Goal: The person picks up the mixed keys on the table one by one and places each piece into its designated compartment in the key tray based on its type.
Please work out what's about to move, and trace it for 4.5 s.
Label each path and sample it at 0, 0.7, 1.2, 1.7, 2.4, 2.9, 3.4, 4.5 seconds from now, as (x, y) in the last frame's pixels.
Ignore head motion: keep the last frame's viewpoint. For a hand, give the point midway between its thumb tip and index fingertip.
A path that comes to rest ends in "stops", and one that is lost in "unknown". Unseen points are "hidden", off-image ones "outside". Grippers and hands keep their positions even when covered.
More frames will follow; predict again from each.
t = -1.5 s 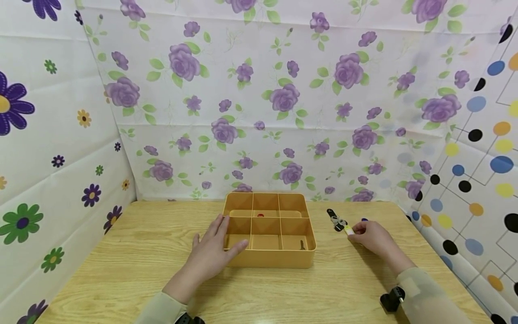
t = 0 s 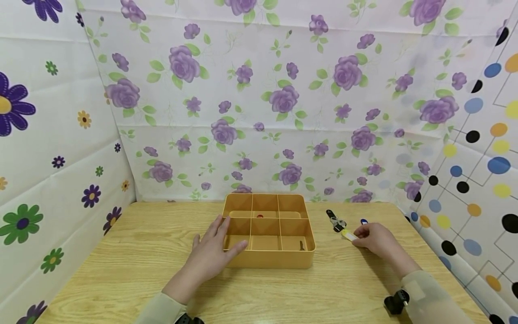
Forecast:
key with yellow tag: (349, 235) (349, 235) (345, 238) (344, 232) (342, 222) (339, 220) (335, 219) (313, 219)
right hand: (348, 236) (350, 235) (347, 235) (346, 229) (342, 220) (339, 216) (336, 213) (314, 211)

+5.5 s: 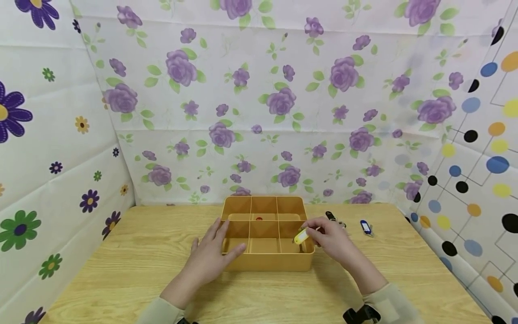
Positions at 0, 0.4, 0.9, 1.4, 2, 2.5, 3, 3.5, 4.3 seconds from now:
key with yellow tag: (301, 237) (300, 239) (286, 249) stops
right hand: (301, 227) (299, 228) (308, 223) (328, 221) (339, 222) (339, 220) (337, 221) (336, 223) (338, 226)

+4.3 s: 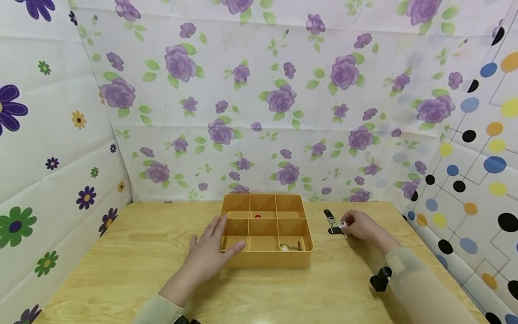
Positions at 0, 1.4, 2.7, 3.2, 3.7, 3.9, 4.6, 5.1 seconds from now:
silver key with black tag: (337, 229) (338, 219) (339, 217) (338, 215) (351, 207) (342, 211) (299, 223) (278, 227)
right hand: (336, 224) (337, 219) (336, 215) (338, 212) (351, 207) (342, 209) (299, 219) (278, 223)

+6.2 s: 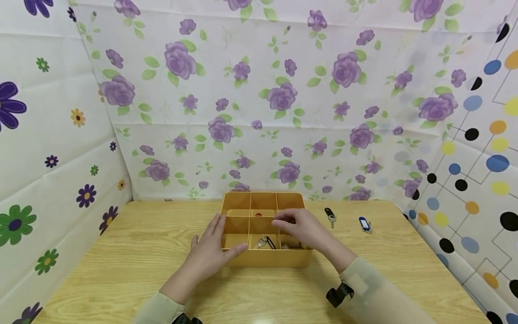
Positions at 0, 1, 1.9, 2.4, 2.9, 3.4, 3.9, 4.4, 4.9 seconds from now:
right hand: (269, 220) (305, 206) (320, 204) (324, 208) (327, 212) (328, 213) (328, 215) (329, 218) (330, 220)

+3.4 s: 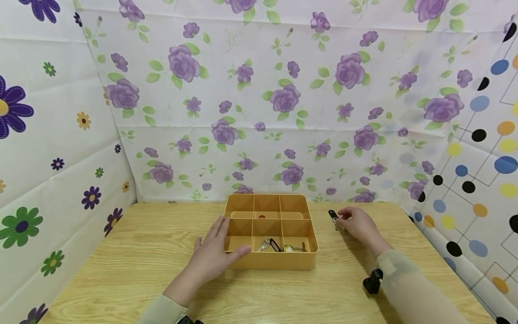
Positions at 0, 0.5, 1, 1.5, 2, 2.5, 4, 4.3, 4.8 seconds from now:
silver key with black tag: (334, 216) (334, 216) (335, 216) (335, 220) (339, 227) (340, 225) (334, 224) (335, 227) (337, 229)
right hand: (332, 215) (332, 217) (333, 220) (334, 222) (336, 220) (338, 221) (330, 223) (331, 224) (332, 228)

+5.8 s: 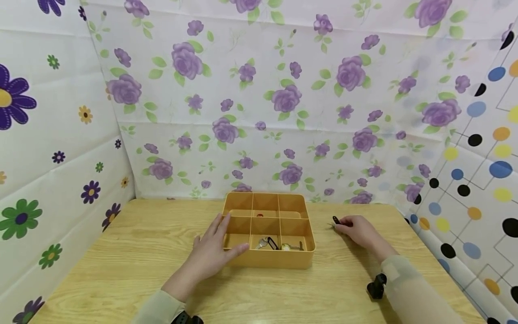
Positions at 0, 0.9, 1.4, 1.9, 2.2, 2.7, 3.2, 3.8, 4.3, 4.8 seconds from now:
silver key with black tag: (336, 221) (339, 220) (339, 217) (335, 212) (332, 211) (326, 209) (312, 211) (296, 217) (286, 218) (275, 221)
right hand: (330, 225) (334, 220) (335, 218) (331, 212) (329, 211) (322, 209) (309, 212) (293, 217) (284, 218) (274, 224)

